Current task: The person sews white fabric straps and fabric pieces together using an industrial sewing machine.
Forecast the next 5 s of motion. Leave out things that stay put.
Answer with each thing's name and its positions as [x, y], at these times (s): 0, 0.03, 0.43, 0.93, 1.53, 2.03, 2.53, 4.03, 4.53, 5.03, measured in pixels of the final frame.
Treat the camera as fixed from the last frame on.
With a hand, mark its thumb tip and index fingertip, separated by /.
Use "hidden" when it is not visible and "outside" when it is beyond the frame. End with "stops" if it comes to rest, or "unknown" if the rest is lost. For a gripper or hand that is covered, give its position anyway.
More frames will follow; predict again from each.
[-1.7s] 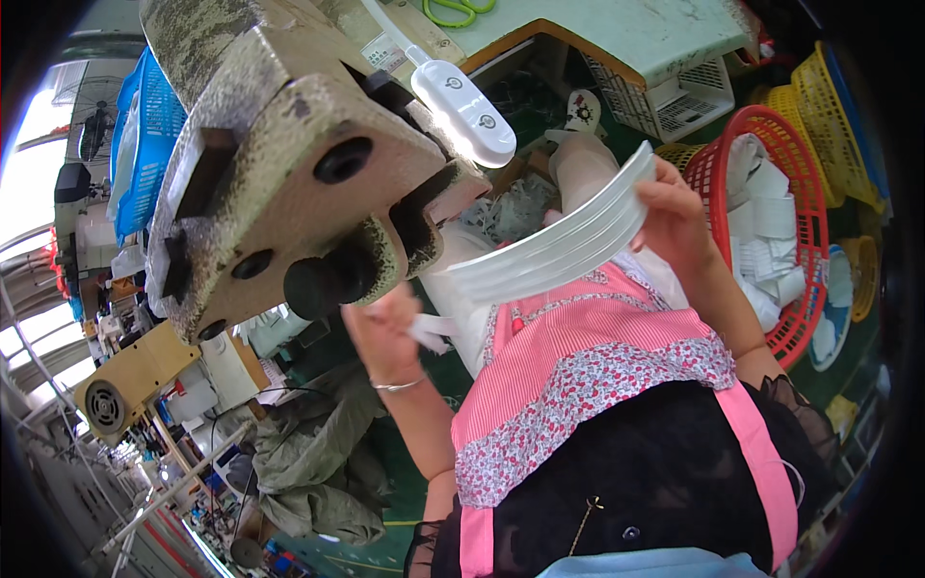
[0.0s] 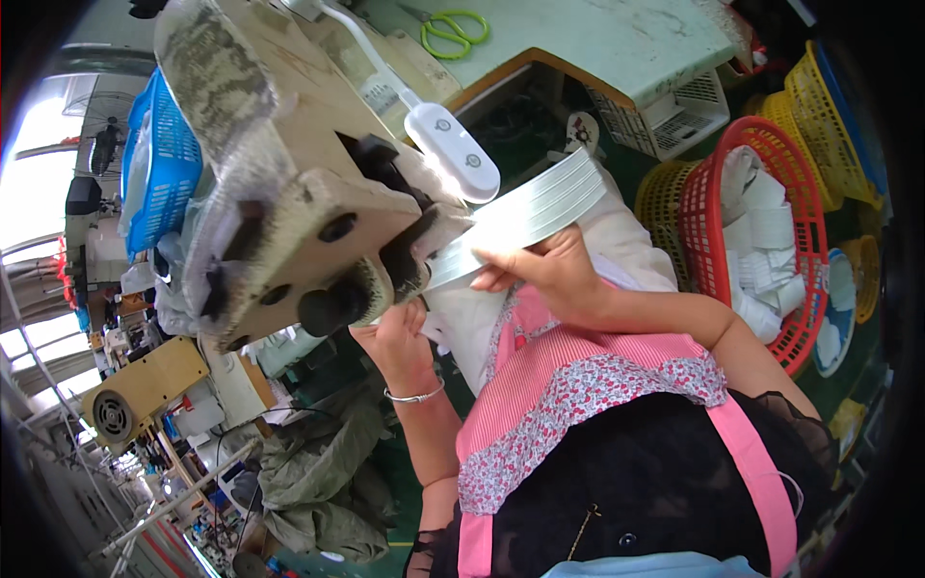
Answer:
bunch of white fabric straps: [513, 220] [508, 212] [494, 228] [416, 267] [451, 327] [542, 218] [530, 198] [492, 216] [442, 263] [436, 317]
left hand: [399, 273]/[397, 276] [393, 272]/[393, 276] [389, 251]/[391, 252] [325, 278]/[324, 278] [299, 353]/[313, 348] [474, 252]/[472, 258] [453, 251]/[453, 253] [382, 261]/[387, 278] [309, 292]/[314, 300] [296, 358]/[310, 354]
right hand: [491, 247]/[483, 239] [483, 251]/[476, 240] [503, 235]/[484, 233] [465, 259]/[450, 269] [525, 271]/[495, 279] [586, 209]/[558, 212] [555, 200]/[537, 200] [521, 221]/[504, 228] [427, 272]/[421, 283] [492, 274]/[457, 282]

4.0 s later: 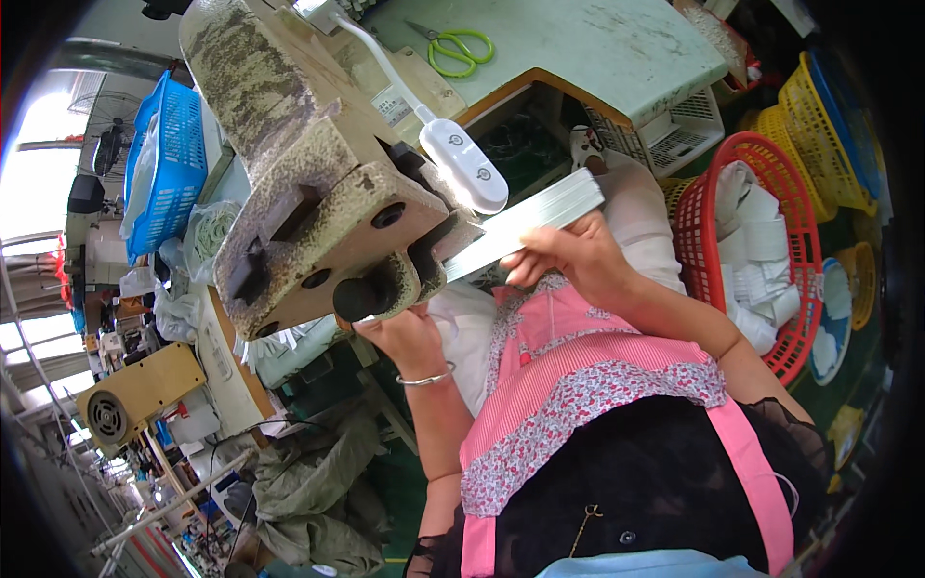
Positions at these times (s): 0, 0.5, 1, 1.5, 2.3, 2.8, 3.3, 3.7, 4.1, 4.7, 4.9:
bunch of white fabric straps: [499, 236] [449, 280] [442, 333] [547, 234] [535, 211] [515, 217] [508, 227] [463, 263] [380, 348] [474, 308] [532, 282]
left hand: [391, 276]/[395, 294] [316, 305]/[321, 313] [300, 370]/[314, 367] [474, 271]/[477, 266] [440, 278]/[439, 275] [394, 285]/[418, 288] [371, 290]/[385, 306] [317, 313]/[333, 329] [319, 329]/[337, 347] [463, 266]/[464, 276] [504, 258]/[507, 246]
right hand: [527, 240]/[511, 246] [437, 288]/[429, 298] [499, 291]/[465, 299] [589, 223]/[558, 218] [525, 229]/[509, 232] [489, 247]/[475, 248] [565, 205]/[550, 208] [492, 253]/[487, 257] [452, 274]/[450, 282] [479, 373]/[467, 347] [508, 322]/[503, 334]

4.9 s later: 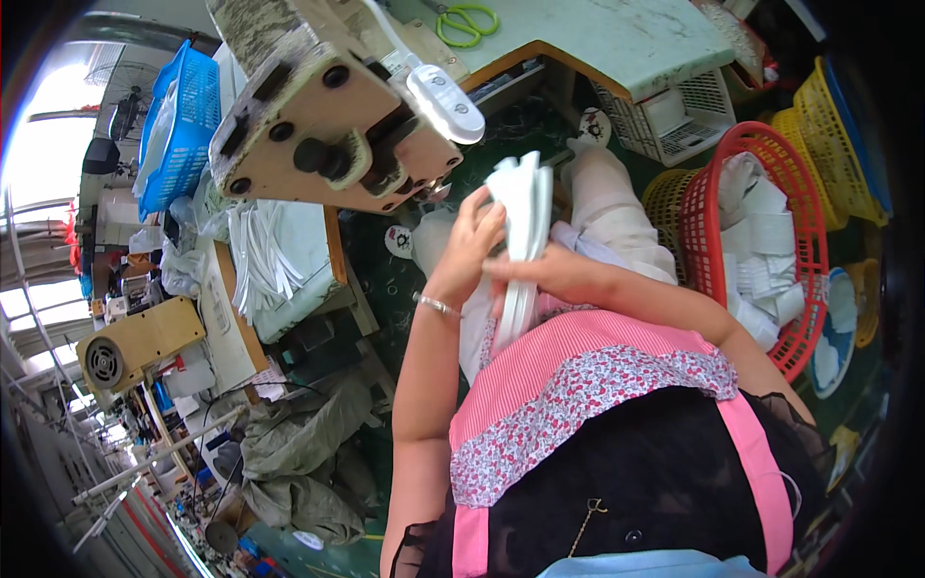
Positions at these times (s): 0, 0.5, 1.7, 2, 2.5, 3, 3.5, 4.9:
bunch of white fabric straps: [523, 234] [558, 188] [549, 167] [518, 169] [516, 159] [571, 139] [536, 155] [513, 166]
left hand: [497, 209]/[502, 202] [469, 226]/[476, 218] [441, 209]/[447, 204] [417, 220]/[423, 213] [408, 224]/[417, 221] [449, 208]/[462, 206] [410, 220]/[424, 218] [417, 214]/[422, 214]
right hand: [496, 269]/[492, 284] [511, 208]/[508, 201] [501, 180]/[502, 175] [472, 189]/[472, 182] [476, 182]/[467, 179] [531, 151]/[530, 149] [496, 171]/[498, 164] [467, 190]/[465, 185]

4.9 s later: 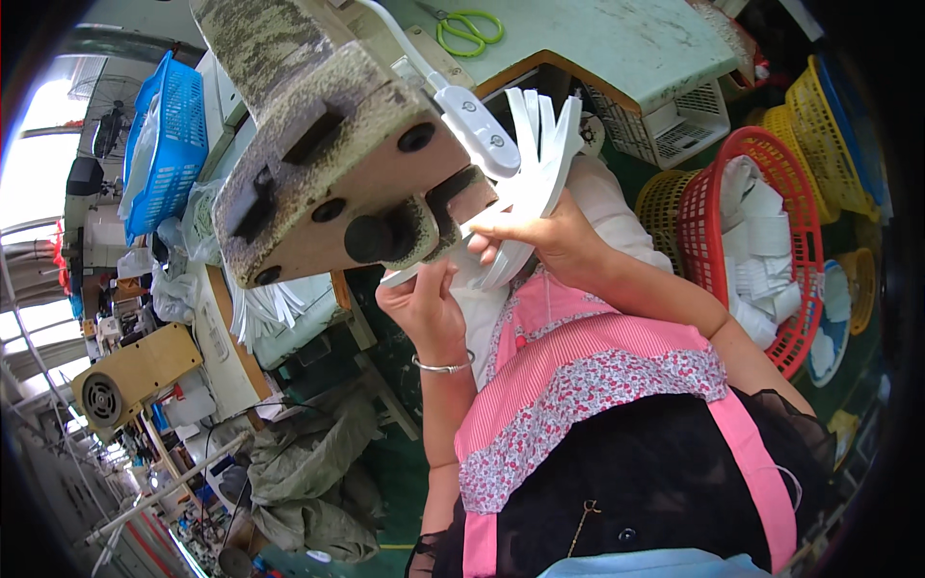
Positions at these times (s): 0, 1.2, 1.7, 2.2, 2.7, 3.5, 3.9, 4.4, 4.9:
bunch of white fabric straps: [535, 195] [543, 194] [536, 199] [547, 216] [581, 203] [573, 176] [538, 197] [541, 187] [547, 190]
small bunch of white fabric straps: hidden [393, 285] [386, 296] [363, 339] [450, 284] [415, 296] [397, 302] [454, 285] [451, 288]
left hand: [433, 247]/[437, 246] [414, 261]/[424, 265] [374, 300]/[386, 301] [348, 333]/[367, 306] [484, 253]/[485, 250] [450, 241]/[451, 243] [418, 266]/[422, 266] [430, 251]/[436, 248] [435, 247]/[439, 249]
right hand: [488, 224]/[484, 216] [503, 215]/[501, 207] [484, 226]/[480, 223] [499, 227]/[495, 229] [544, 225]/[527, 202] [516, 199]/[517, 185] [489, 218]/[481, 220] [489, 218]/[482, 220] [501, 216]/[491, 217]

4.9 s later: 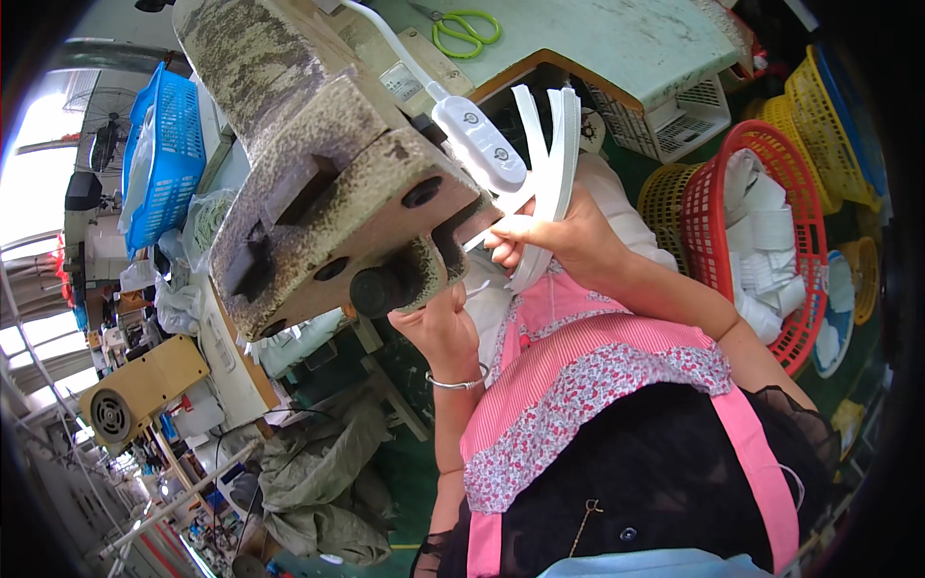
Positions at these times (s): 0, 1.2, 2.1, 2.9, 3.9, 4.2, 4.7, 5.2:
bunch of white fabric straps: [549, 198] [544, 202] [526, 221] [567, 208] [557, 204] [555, 197] [534, 205] [537, 192]
small bunch of white fabric straps: [455, 299] [389, 340] [384, 362] [437, 315] [429, 302] [422, 314] [415, 316] [400, 323]
left hand: [438, 259]/[442, 260] [391, 304]/[406, 302] [357, 339]/[378, 321] [481, 276]/[476, 269] [457, 250]/[452, 256] [448, 260]/[444, 264] [418, 279]/[419, 280] [409, 283]/[411, 286]
right hand: [503, 226]/[494, 227] [499, 226]/[494, 226] [473, 255]/[467, 257] [518, 252]/[514, 250] [509, 230]/[503, 227] [507, 224]/[500, 223] [484, 236]/[476, 241] [494, 225]/[486, 231]

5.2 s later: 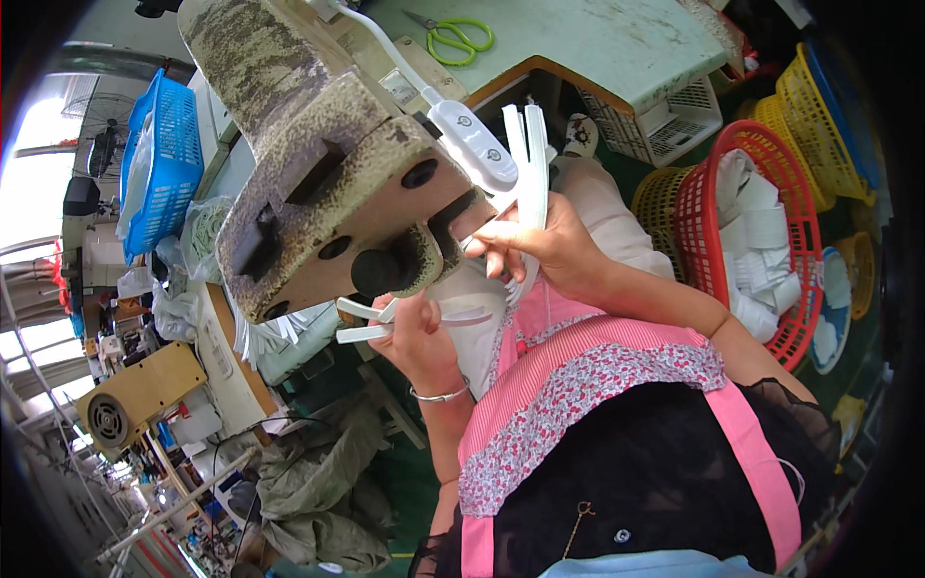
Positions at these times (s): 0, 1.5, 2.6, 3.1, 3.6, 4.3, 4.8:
bunch of white fabric straps: [532, 195] [538, 199] [512, 219] [544, 224] [573, 225] [562, 199] [529, 197]
small bunch of white fabric straps: [397, 325] [412, 319] [400, 360] [454, 320] [446, 301] [437, 302] [406, 326]
left hand: [406, 286]/[409, 289] [418, 274]/[420, 280] [328, 368]/[358, 354] [493, 294]/[487, 284] [471, 257]/[480, 259] [460, 254]/[463, 250] [419, 280]/[431, 275]
right hand: [489, 226]/[482, 234] [496, 230]/[487, 230] [476, 250]/[475, 257] [549, 162]/[516, 193] [525, 254]/[525, 235] [520, 225]/[514, 220] [483, 236]/[476, 231]

